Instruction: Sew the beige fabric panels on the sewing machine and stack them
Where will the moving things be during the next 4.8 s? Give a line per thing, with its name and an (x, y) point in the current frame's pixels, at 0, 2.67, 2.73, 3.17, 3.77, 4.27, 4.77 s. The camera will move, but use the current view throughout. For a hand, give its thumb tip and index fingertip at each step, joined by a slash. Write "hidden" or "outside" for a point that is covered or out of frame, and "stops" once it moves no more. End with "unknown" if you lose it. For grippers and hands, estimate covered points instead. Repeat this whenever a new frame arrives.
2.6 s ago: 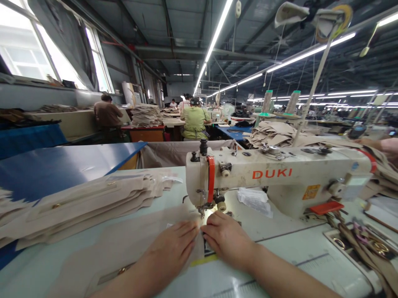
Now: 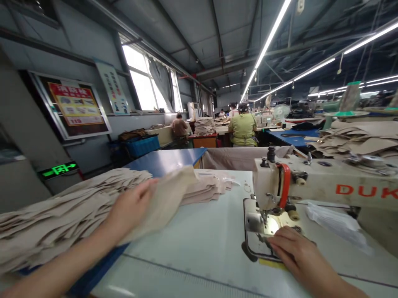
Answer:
beige zippered fabric panel: hidden (27, 205) (45, 196) (37, 177) (181, 259) (200, 243) (205, 233)

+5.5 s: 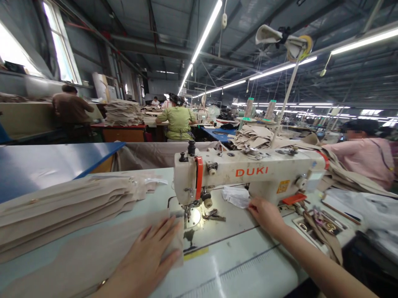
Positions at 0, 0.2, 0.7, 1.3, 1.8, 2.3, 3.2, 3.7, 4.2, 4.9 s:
beige zippered fabric panel: (103, 261) (101, 260) (100, 273) (91, 282) (95, 278) (95, 278) (93, 276) (103, 270) (114, 257) (117, 253)
small white label: hidden (247, 204) (196, 234) (176, 244) hidden hidden hidden (153, 231) (159, 225) (160, 224)
left hand: (175, 251)/(181, 225) (173, 247)/(180, 225) (180, 252)/(194, 238) (166, 239)/(175, 245) (172, 241)/(176, 252) (173, 239)/(178, 247) (172, 245)/(181, 243) (177, 242)/(185, 230) (182, 237)/(190, 226) (184, 234)/(191, 224)
right hand: (252, 208)/(249, 212) (251, 205)/(249, 209) (204, 238)/(201, 244) (183, 263)/(177, 266) (186, 255)/(180, 259) (185, 253)/(181, 258) (187, 245)/(184, 247) (188, 238)/(190, 237) (192, 230)/(192, 235) (193, 229)/(194, 234)

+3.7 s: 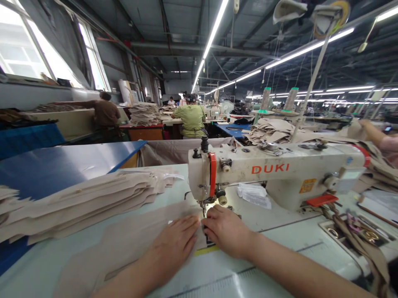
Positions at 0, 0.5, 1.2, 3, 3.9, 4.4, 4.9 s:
beige zippered fabric panel: (131, 252) (138, 242) (141, 240) (21, 140) (90, 189) stops
small white label: (172, 222) (177, 216) (177, 215) (78, 117) hidden hidden hidden
left hand: (194, 234)/(201, 223) (198, 230)/(206, 219) (200, 227)/(206, 217) (59, 166)/(52, 150) unknown
right hand: (204, 230)/(206, 230) (207, 223)/(208, 228) (208, 222)/(210, 227) (206, 236)/(201, 242) (206, 234)/(202, 246) (206, 232)/(203, 243) (197, 256)/(183, 244)

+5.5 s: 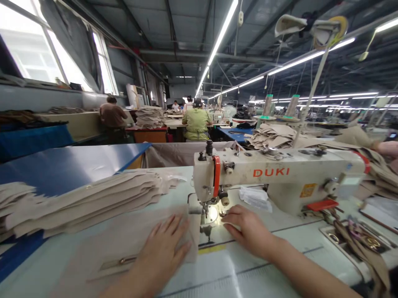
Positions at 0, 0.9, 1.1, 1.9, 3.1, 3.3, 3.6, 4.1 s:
beige zippered fabric panel: (131, 252) (139, 238) (139, 238) (139, 239) (137, 241) (134, 245) (117, 264) (114, 262)
small white label: hidden hidden hidden hidden (252, 204) (257, 210) (223, 245) (184, 223)
left hand: (186, 242)/(189, 221) (189, 243)/(187, 220) (188, 243)/(187, 220) (188, 244)/(187, 221) (188, 242)/(187, 219) (184, 238)/(188, 216) (201, 250)/(213, 234) (175, 224)/(181, 227)
right hand: (227, 223)/(222, 227) (264, 203)/(262, 206) (263, 197)/(261, 201) (265, 203)/(263, 207) (260, 209)/(257, 212) (260, 213)/(259, 218) (227, 246)/(231, 249) (200, 251)/(192, 252)

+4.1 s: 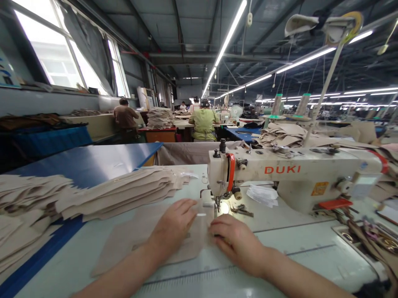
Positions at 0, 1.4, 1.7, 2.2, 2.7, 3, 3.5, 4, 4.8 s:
beige zippered fabric panel: (149, 238) (155, 232) (156, 230) (154, 232) (153, 233) (154, 236) (155, 239) (164, 226) (165, 224)
small white label: (200, 214) (185, 210) (185, 209) (186, 209) (185, 212) (186, 214) (189, 219) (195, 209) (196, 208)
left hand: (192, 214)/(197, 218) (207, 216)/(208, 224) (205, 216)/(210, 222) (206, 218)/(209, 224) (204, 219)/(211, 222) (204, 225)/(212, 219) (208, 232)/(214, 221) (216, 221)/(220, 214) (216, 219)/(221, 212)
right hand: (216, 239)/(209, 239) (213, 241)/(207, 244) (213, 240)/(208, 245) (214, 241)/(207, 245) (217, 227)/(213, 227) (216, 228)/(212, 226) (218, 224)/(217, 227) (223, 216)/(222, 221) (223, 217)/(221, 220)

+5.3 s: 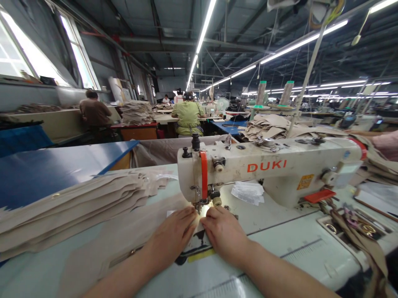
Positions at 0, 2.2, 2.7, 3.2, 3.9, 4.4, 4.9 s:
beige zippered fabric panel: (127, 240) (39, 211) stops

